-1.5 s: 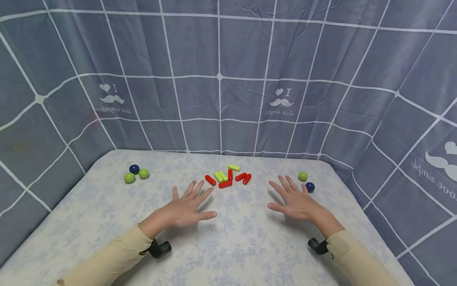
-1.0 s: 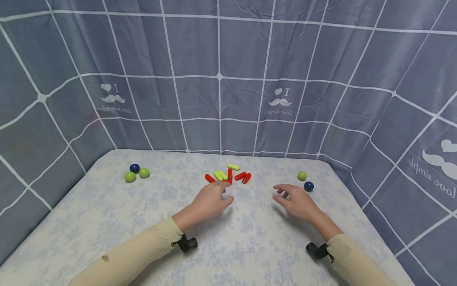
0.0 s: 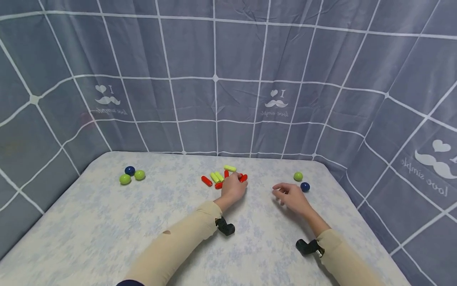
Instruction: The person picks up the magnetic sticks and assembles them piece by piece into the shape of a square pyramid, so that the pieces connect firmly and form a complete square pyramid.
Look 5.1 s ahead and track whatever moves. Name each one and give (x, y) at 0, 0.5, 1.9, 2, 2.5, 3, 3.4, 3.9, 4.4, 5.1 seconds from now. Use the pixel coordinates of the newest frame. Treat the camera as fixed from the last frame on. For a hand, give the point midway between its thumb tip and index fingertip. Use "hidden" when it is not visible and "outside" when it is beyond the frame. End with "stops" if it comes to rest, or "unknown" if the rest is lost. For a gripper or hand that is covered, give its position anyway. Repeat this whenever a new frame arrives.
red magnetic stick: (243, 179) (244, 179) (241, 195) (239, 196) (233, 200) stops
blue magnetic ball: (305, 187) (305, 187) (305, 187) (305, 187) (305, 187) (304, 188) (304, 187) (302, 187) (297, 190) (273, 193)
left hand: (242, 180) (240, 185) (236, 198) (235, 199) (228, 202) stops
right hand: (271, 191) (272, 189) (288, 179) (289, 179) (299, 180) (306, 182) (303, 185) (301, 187) (297, 189) (272, 192)

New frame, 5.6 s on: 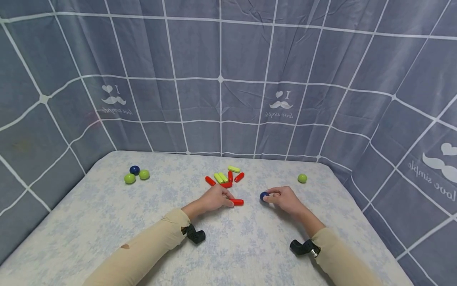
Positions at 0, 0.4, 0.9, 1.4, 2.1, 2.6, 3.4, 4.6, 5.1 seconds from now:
blue magnetic ball: (264, 197) (255, 199) (251, 200) stops
green magnetic ball: (144, 175) (144, 175) (144, 175) (144, 175) (144, 175) (144, 175) hidden (148, 173) (155, 174)
left hand: (232, 204) (232, 204) (232, 204) (235, 203) (226, 197) (197, 187) (153, 168) (145, 173) (154, 172)
right hand: (261, 196) (252, 199) (247, 199) stops

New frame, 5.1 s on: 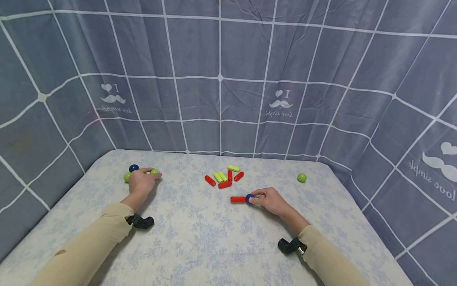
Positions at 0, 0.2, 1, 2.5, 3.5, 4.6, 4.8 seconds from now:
red magnetic stick: (238, 199) (238, 199) (238, 199) (238, 199) (239, 201) (249, 205) (249, 206)
green magnetic ball: (154, 173) (162, 174) (185, 183) (226, 197) (227, 203) (250, 217) (251, 217)
left hand: (154, 172) (161, 173) (185, 181) (227, 198) (228, 205) (246, 223) (247, 223)

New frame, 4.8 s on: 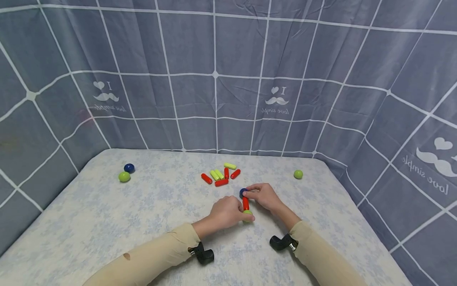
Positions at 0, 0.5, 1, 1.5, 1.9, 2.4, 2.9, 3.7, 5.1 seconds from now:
red magnetic stick: (221, 182) (221, 182) (222, 182) (222, 182) (223, 181) (224, 182) (225, 185) hidden (232, 192)
red magnetic stick: (226, 173) (226, 173) (226, 173) (226, 173) (229, 174) (231, 176) (234, 181) stops
left hand: (243, 221) (241, 213) (225, 187) (220, 184) (219, 185) (218, 186) (219, 192) (227, 187) (230, 197)

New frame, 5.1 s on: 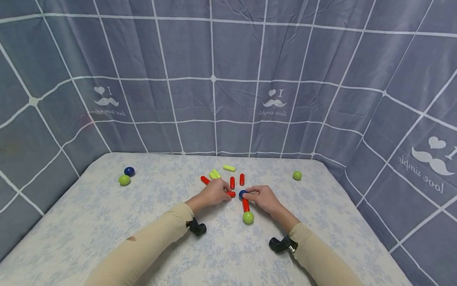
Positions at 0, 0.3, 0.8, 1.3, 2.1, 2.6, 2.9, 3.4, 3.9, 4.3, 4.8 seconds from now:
left hand: (229, 198) (229, 199) (232, 199) (233, 200) (210, 188) (184, 182) (164, 181) (136, 173) (118, 176) (118, 179) (122, 182)

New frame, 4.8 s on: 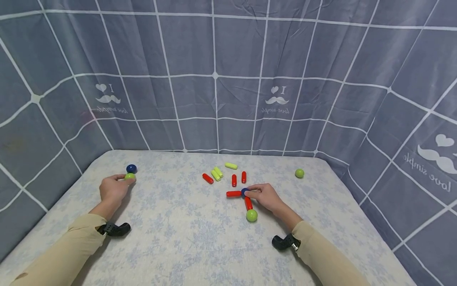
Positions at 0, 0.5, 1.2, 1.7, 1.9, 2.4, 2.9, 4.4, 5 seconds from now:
red magnetic stick: (248, 203) (248, 204) (248, 203) (248, 204) (248, 204) (248, 204) (248, 203) (252, 211) (248, 215)
blue magnetic ball: (245, 192) (245, 193) (245, 193) (245, 193) (245, 192) (245, 192) (245, 192) (255, 200) (260, 213)
green magnetic ball: (252, 215) (252, 216) (251, 215) (252, 216) (252, 215) (251, 215) (251, 215) (246, 224) (236, 217)
green magnetic ball: (130, 179) (138, 181) (175, 187) (197, 190) (203, 191) (215, 192) (222, 195) (234, 190) (250, 191)
red magnetic stick: (233, 194) (234, 193) (233, 194) (234, 193) (234, 194) (233, 194) (234, 194) (245, 197) (255, 202)
left hand: (124, 179) (134, 182) (171, 186) (194, 189) (201, 190) (213, 192) (220, 195) (243, 227) (235, 220)
right hand: (243, 192) (243, 192) (243, 192) (243, 192) (243, 192) (243, 192) (243, 192) (253, 202) (259, 212)

